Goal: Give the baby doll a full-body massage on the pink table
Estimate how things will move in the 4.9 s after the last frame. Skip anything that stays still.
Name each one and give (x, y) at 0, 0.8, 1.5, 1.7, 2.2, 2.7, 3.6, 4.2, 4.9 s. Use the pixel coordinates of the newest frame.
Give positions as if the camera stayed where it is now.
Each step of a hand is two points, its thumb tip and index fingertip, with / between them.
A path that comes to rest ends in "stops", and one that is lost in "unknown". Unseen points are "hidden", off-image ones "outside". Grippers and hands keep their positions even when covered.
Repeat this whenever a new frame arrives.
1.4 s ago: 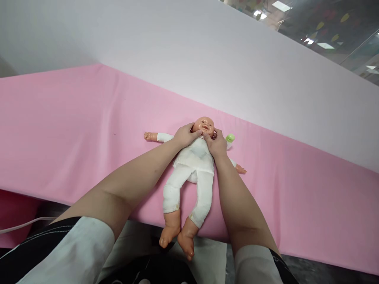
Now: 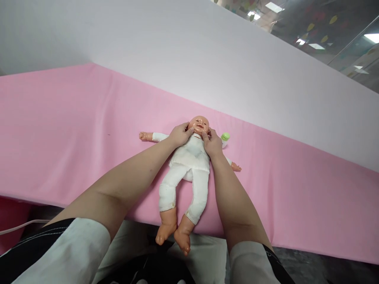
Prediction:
left hand: (194, 128)/(193, 127) (216, 118)/(216, 126) (214, 120)/(217, 130) (205, 115)/(212, 124) (187, 95)/(204, 106) unknown
right hand: (203, 132)/(206, 128) (216, 144)/(223, 132) (218, 143)/(222, 132) (217, 138)/(221, 127) (184, 150)/(192, 126) (189, 144)/(198, 123) (188, 144)/(198, 122) (183, 150)/(192, 124) (185, 188)/(177, 167)

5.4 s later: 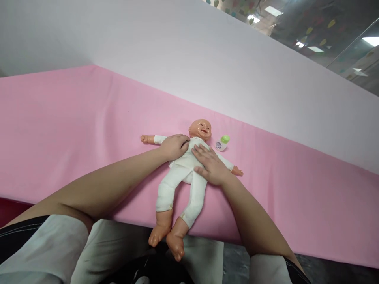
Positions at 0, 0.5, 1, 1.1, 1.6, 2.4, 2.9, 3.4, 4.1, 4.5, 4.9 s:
left hand: (190, 144)/(192, 143) (206, 175)/(207, 177) (199, 160)/(205, 148) (197, 153)/(201, 142) (189, 139)/(192, 141) (203, 180)/(211, 182) (197, 155)/(201, 142) (191, 143)/(193, 138) (191, 144)/(193, 138) (202, 180)/(210, 182) (200, 161)/(205, 151)
right hand: (192, 169)/(190, 150) (210, 156)/(202, 143) (210, 156)/(202, 143) (211, 156)/(202, 143) (180, 196)/(171, 175) (209, 150)/(205, 146) (209, 151)/(204, 145) (186, 190)/(175, 173) (203, 152)/(202, 141) (213, 154)/(206, 144) (212, 153)/(206, 144)

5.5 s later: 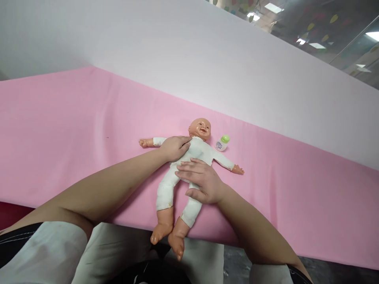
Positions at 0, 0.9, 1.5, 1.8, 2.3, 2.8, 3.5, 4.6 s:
left hand: (190, 143)/(193, 139) (186, 143)/(187, 141) (157, 140)/(152, 136) (157, 136)/(151, 131) (157, 130)/(154, 127) (155, 128)/(155, 128) (157, 128)/(155, 129) (156, 131)/(156, 128)
right hand: (184, 194)/(174, 175) (215, 155)/(210, 153) (233, 169)/(234, 159) (233, 167)/(233, 160) (239, 158)/(240, 154) (240, 153)/(240, 155) (238, 154)/(238, 158) (237, 157)/(237, 155)

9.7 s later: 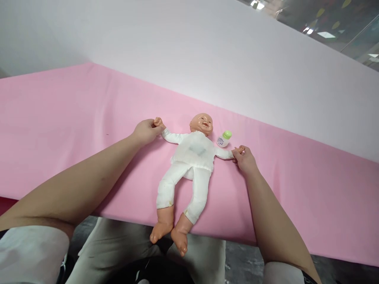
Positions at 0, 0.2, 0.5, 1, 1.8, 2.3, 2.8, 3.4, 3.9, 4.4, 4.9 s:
left hand: (165, 129)/(160, 132) (168, 129)/(162, 129) (183, 143)/(182, 139) (173, 134)/(172, 129) (182, 150)/(185, 144) (177, 137)/(175, 133) (167, 128)/(162, 129) (182, 152)/(188, 146) (166, 128)/(162, 128) (182, 140)/(181, 137) (183, 149)/(185, 145)

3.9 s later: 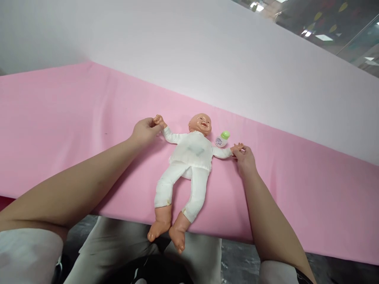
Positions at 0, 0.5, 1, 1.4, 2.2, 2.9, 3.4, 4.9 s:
left hand: (164, 128)/(161, 128) (180, 140)/(179, 137) (181, 148)/(183, 144) (162, 127)/(159, 127) (182, 152)/(187, 146) (162, 128)/(157, 125) (183, 145)/(183, 139) (178, 170)/(196, 152)
right hand: (232, 148)/(237, 146) (217, 156)/(221, 150) (210, 162)/(209, 155) (235, 147)/(239, 146) (208, 163)/(202, 157) (231, 149)/(240, 143) (212, 160)/(209, 151) (234, 148)/(245, 144)

